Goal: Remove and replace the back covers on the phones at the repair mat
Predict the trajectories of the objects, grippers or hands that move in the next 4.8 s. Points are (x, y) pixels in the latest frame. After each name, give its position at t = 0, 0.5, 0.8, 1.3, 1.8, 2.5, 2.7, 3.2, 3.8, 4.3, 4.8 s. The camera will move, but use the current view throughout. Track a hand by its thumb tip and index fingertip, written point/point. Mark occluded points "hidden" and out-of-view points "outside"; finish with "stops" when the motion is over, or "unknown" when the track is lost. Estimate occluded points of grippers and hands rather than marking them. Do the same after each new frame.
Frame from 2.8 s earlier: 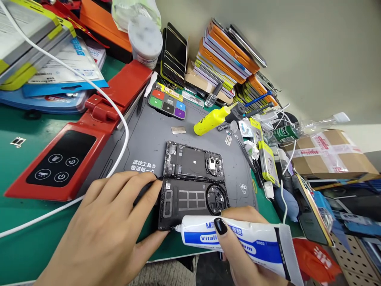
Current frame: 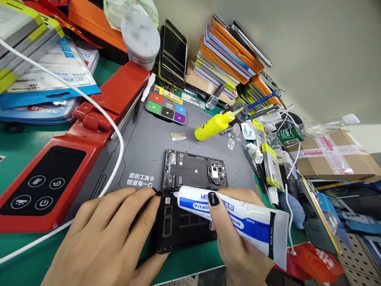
white and blue glue tube: (232, 216) (244, 219) (278, 221) (320, 225) outside outside outside outside outside outside outside
black glue cap with pin: (141, 212) (139, 213) (147, 236) (164, 284) outside outside outside outside outside outside outside
right hand: (214, 196)/(213, 209) (226, 198)/(225, 214) (268, 203)/(272, 212) (308, 216)/(304, 221) (301, 281)/(271, 259) outside outside outside outside outside (245, 268)/outside

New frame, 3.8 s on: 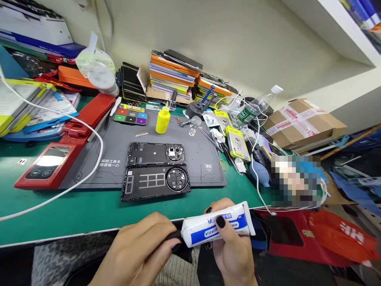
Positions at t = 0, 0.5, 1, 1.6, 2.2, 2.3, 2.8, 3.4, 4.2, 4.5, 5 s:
white and blue glue tube: (217, 226) (216, 224) (206, 229) hidden hidden hidden hidden hidden hidden hidden hidden
black glue cap with pin: (174, 237) (175, 230) (187, 240) hidden hidden hidden hidden hidden hidden hidden hidden
black phone back cover: (156, 182) (156, 182) (156, 182) (160, 181) (160, 150) (159, 153) (163, 156) (154, 156) stops
left hand: (168, 237)/(177, 239) (177, 243)/(179, 226) unknown
right hand: (216, 214)/(214, 214) (217, 210)/(214, 216) (201, 212)/(202, 228) (228, 159)/(227, 148) (197, 176)/(213, 154) (197, 175)/(213, 154) (184, 175)/(181, 156) (172, 163)/(169, 152) (169, 139)/(164, 143) (167, 138)/(165, 142) (198, 130)/(194, 133)

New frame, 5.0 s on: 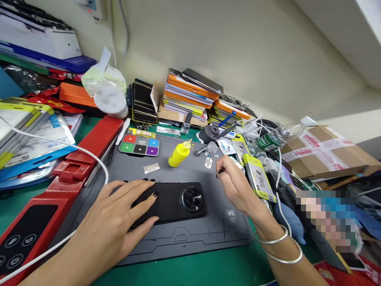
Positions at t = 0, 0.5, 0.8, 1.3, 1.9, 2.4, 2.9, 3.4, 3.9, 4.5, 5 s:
black phone back cover: (167, 202) (167, 202) (167, 202) (167, 202) (167, 202) (167, 202) (167, 202) (167, 202) (167, 202) (174, 204) (177, 214)
black smartphone body: (167, 204) (167, 204) (167, 204) (167, 204) (167, 204) (167, 204) (167, 204) (167, 204) (167, 204) (174, 207) (178, 215)
yellow rubber band: hidden hidden hidden hidden hidden hidden hidden hidden hidden (280, 239) outside
left hand: (152, 212)/(156, 199) (153, 213)/(157, 200) (155, 211)/(159, 200) (154, 211)/(158, 200) (154, 211)/(160, 199) (153, 211)/(158, 199) (152, 212)/(157, 199) (152, 212)/(156, 199) (145, 220)/(151, 196) (174, 214)/(171, 189) (186, 216)/(185, 206)
right hand: (220, 172)/(216, 176) (184, 180)/(177, 185) (183, 180)/(179, 183) (185, 179)/(182, 182) (185, 180)/(177, 186) (180, 180)/(180, 186) (183, 179)/(181, 185) (211, 166)/(210, 171) (284, 224)/(282, 240) (276, 238)/(278, 244) outside/(267, 272)

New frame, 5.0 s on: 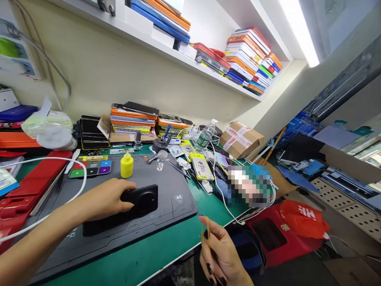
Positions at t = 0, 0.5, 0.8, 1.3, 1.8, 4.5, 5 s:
black phone back cover: (128, 207) (142, 212) (146, 227) (118, 230) (122, 249) (129, 235) (135, 221)
black smartphone body: (128, 207) (142, 212) (146, 227) (117, 230) (122, 249) (129, 235) (135, 221)
yellow rubber band: (208, 228) (156, 205) (164, 217) (162, 205) (173, 207) (117, 195) (109, 213)
yellow rubber band: hidden hidden hidden hidden hidden (172, 231) (154, 220)
left hand: (132, 203)/(135, 199) (133, 215)/(139, 221) (142, 235)/(151, 223) (134, 200)/(134, 209) (125, 211)/(128, 217) (117, 203)/(126, 203) unknown
right hand: (201, 234)/(190, 216) (149, 216)/(150, 208) (157, 230)/(159, 225) (202, 252)/(210, 245) (245, 198)/(197, 167) (163, 242)/(157, 211) (153, 226)/(160, 241)

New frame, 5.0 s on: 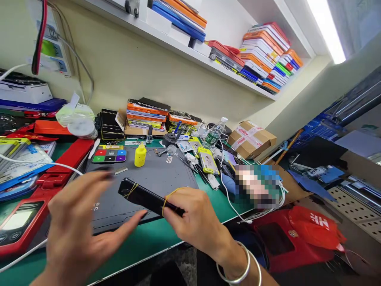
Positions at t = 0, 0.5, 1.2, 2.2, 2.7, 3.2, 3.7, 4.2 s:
black phone back cover: (151, 199) (159, 202) (140, 204) (172, 218) (176, 222) (187, 171) (176, 180) (169, 185)
black smartphone body: (151, 199) (159, 202) (140, 204) (172, 218) (176, 222) (187, 171) (176, 180) (169, 185)
yellow rubber band: (130, 190) (131, 208) (131, 237) (147, 248) (150, 252) (158, 204) (162, 175) hidden
yellow rubber band: (167, 200) (163, 199) (183, 196) (187, 195) (198, 207) (178, 203) hidden hidden
right hand: (166, 206)/(173, 218) (161, 215)/(165, 192) (231, 223)/(215, 230) (174, 214)/(168, 186) (192, 215)/(173, 179) (166, 213)/(161, 211) (209, 178)/(201, 185) (212, 174)/(207, 181)

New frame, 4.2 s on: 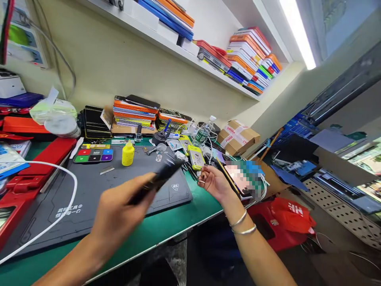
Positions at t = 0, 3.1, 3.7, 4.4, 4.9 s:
black phone back cover: (155, 182) (135, 186) (120, 183) (121, 191) (125, 197)
black smartphone body: (155, 182) (135, 186) (120, 183) (121, 191) (125, 197)
yellow rubber band: hidden hidden hidden (117, 218) (103, 225)
yellow rubber band: hidden hidden hidden (124, 182) (130, 195)
yellow rubber band: hidden (258, 166) (120, 173) (158, 169) (129, 177)
left hand: (153, 187)/(157, 178) (133, 184)/(133, 176) (124, 179)/(128, 184) (119, 164)/(129, 163) (138, 181)/(140, 187)
right hand: (199, 170)/(194, 177) (253, 163)/(241, 158) (132, 197)/(147, 173) (194, 173)/(163, 146) (116, 165)/(129, 165)

